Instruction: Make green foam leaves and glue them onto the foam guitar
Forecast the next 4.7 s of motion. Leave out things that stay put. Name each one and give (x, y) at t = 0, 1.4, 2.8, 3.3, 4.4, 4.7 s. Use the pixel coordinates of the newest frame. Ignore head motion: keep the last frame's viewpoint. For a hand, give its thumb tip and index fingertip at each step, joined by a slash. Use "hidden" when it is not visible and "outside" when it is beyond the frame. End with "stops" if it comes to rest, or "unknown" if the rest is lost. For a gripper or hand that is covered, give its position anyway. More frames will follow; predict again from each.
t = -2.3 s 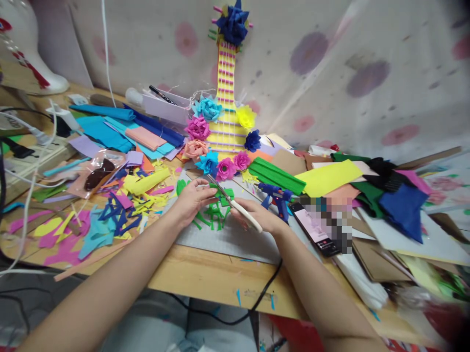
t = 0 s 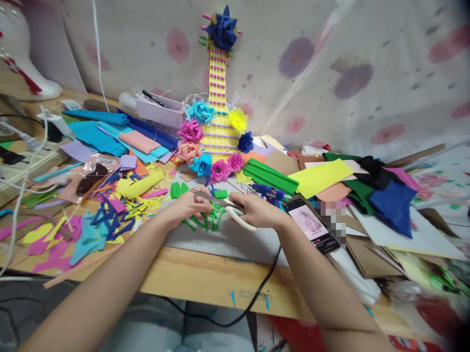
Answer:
white-handled scissors: (229, 207) (243, 181) (207, 202) (207, 199) stops
small green foam leaf: (211, 203) (192, 175) (195, 184) (196, 183) (194, 179) (194, 179)
left hand: (217, 208)/(212, 198) (192, 177)/(184, 177) (197, 183)/(190, 178) stops
right hand: (231, 217)/(237, 212) (228, 184)/(237, 181) (202, 212)/(211, 210) (202, 211)/(212, 209) stops

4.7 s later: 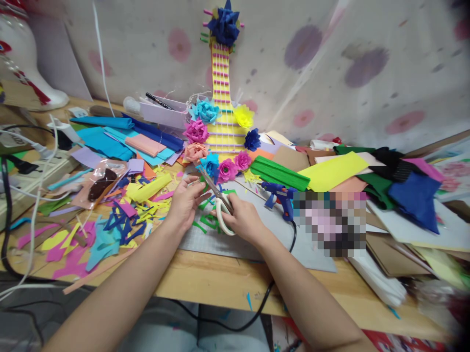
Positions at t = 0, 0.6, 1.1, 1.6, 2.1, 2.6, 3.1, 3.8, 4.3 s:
white-handled scissors: (218, 198) (240, 187) (261, 177) (254, 179) (254, 180) (250, 180) (249, 181) (227, 198) (223, 204)
small green foam leaf: (203, 180) (205, 183) (210, 184) (226, 198) (229, 196) (231, 200) (230, 197) (208, 183) (208, 183)
left hand: (206, 185)/(197, 178) (208, 184)/(197, 179) (211, 186)/(200, 178) (219, 201)/(224, 196) (227, 197)/(219, 189) (232, 208)/(226, 195) (231, 202)/(224, 192) (206, 180)/(198, 177) (205, 181)/(198, 179)
right hand: (213, 211)/(224, 208) (233, 196)/(241, 197) (239, 189)/(250, 184) (231, 198)/(240, 189) (233, 195)/(244, 187) (234, 197)/(240, 188) (232, 196)/(240, 188) (219, 217)/(228, 206) (216, 221)/(222, 216)

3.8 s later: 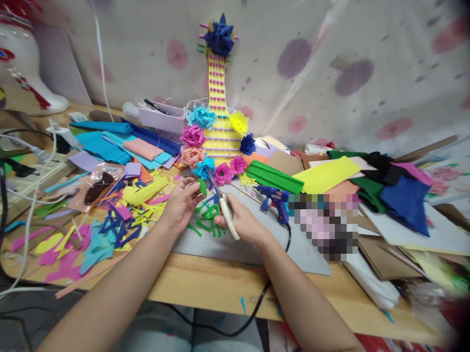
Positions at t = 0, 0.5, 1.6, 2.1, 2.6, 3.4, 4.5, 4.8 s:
white-handled scissors: (222, 201) (217, 207) (219, 206) (220, 206) (222, 206) (224, 207) (238, 190) (238, 190)
small green foam leaf: (203, 187) (203, 187) (204, 189) (204, 190) (205, 191) (204, 192) (220, 202) (222, 205)
left hand: (201, 184)/(193, 181) (200, 185)/(193, 183) (202, 186)/(195, 182) (203, 187)/(193, 183) (204, 188)/(193, 181) (204, 189)/(193, 182) (221, 203)/(211, 194) (224, 207)/(216, 197)
right hand: (214, 220)/(223, 210) (210, 224)/(217, 219) (213, 221)/(220, 219) (214, 223)/(223, 219) (220, 223)/(225, 219) (221, 225)/(228, 219) (219, 204)/(229, 197) (222, 206)/(231, 197)

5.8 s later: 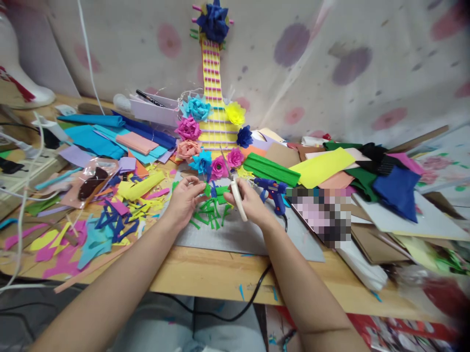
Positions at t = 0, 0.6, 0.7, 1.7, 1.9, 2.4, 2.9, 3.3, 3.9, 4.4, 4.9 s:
white-handled scissors: (234, 186) (224, 199) (224, 199) (224, 198) (224, 198) (223, 198) (230, 197) (242, 178) (248, 182) (240, 190) (230, 196)
small green foam leaf: (208, 189) (206, 185) (206, 186) (208, 187) (208, 187) (208, 187) (208, 188) (217, 196) (217, 203) (206, 205) (190, 193)
left hand: (207, 184)/(198, 180) (203, 183)/(194, 179) (204, 184)/(195, 178) (205, 185)/(196, 181) (205, 185)/(196, 180) (205, 184)/(196, 180) (207, 186)/(195, 181) (219, 203)/(209, 190) (220, 215)/(211, 201) (206, 217)/(204, 200) (204, 201)/(196, 186)
right hand: (223, 197)/(231, 192) (221, 215)/(228, 211) (222, 213)/(228, 211) (222, 213)/(227, 211) (222, 212)/(227, 211) (222, 211)/(227, 210) (228, 209)/(234, 208) (227, 190)/(235, 186) (230, 196)/(236, 188) (225, 205)/(234, 194) (222, 220)/(228, 208)

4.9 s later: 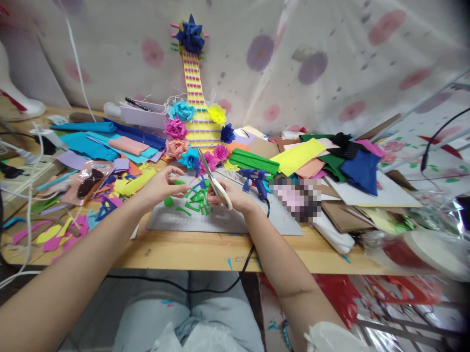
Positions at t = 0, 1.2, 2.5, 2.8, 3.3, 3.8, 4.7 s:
white-handled scissors: (213, 182) (218, 174) (221, 193) (224, 192) (231, 193) stops
small green foam leaf: (179, 182) (204, 182) (170, 169) (169, 169) (162, 168) (153, 171) (148, 172)
left hand: (192, 188)/(184, 176) (206, 178)/(195, 172) (176, 189)/(166, 179) (176, 190)/(167, 180) (170, 186)/(160, 177) (164, 187)/(156, 179) (159, 188)/(152, 181)
right hand: (207, 201)/(213, 193) (207, 186)/(214, 181) (227, 200)/(229, 196) (228, 197)/(231, 193) (234, 197)/(239, 196) (235, 198)/(240, 194) (174, 200)/(176, 203)

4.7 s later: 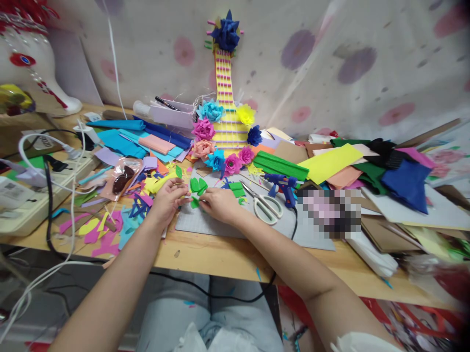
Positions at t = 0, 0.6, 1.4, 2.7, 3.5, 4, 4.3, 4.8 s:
white-handled scissors: (261, 203) (261, 203) (259, 200) (233, 190) stops
small green foam leaf: (179, 172) (205, 170) (207, 164) (202, 163) stops
left hand: (189, 189)/(182, 181) (209, 187)/(207, 184) (220, 175)/(212, 176) (217, 174)/(208, 173) stops
right hand: (201, 202)/(202, 204) (221, 188)/(225, 193) (267, 208)/(268, 202) (227, 203)/(237, 201) (227, 204)/(238, 202) (228, 206)/(238, 203) stops

